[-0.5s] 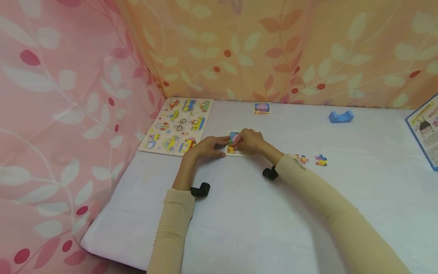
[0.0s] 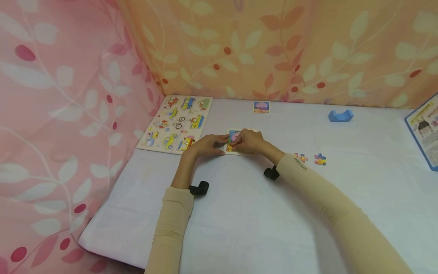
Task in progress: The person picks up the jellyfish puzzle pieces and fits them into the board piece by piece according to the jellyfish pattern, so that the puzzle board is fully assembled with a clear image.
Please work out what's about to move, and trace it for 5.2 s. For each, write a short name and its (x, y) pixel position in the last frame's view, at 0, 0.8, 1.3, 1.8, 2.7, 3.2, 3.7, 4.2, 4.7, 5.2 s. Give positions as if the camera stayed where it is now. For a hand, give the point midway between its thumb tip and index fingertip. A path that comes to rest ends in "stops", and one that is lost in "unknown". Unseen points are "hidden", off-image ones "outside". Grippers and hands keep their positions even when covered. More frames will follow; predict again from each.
orange and pink edge puzzle piece: (301, 158) (301, 158) (301, 158) (301, 158) (299, 158) (267, 145) (240, 148) stops
right hand: (230, 148) (242, 141) (292, 143) (306, 159) (304, 159) (271, 147) (245, 149) (239, 149) (238, 148) (245, 145)

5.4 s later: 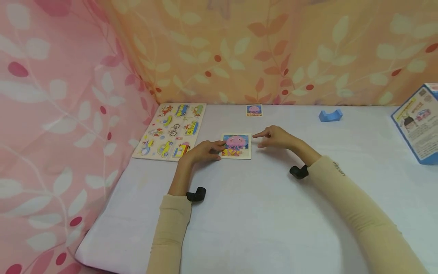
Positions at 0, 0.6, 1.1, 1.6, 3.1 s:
blue, pink and yellow corner puzzle piece: (314, 159) (314, 159) (315, 158) (313, 158) (245, 153)
right hand: (256, 142) (319, 153) (319, 161) (317, 160) (243, 153)

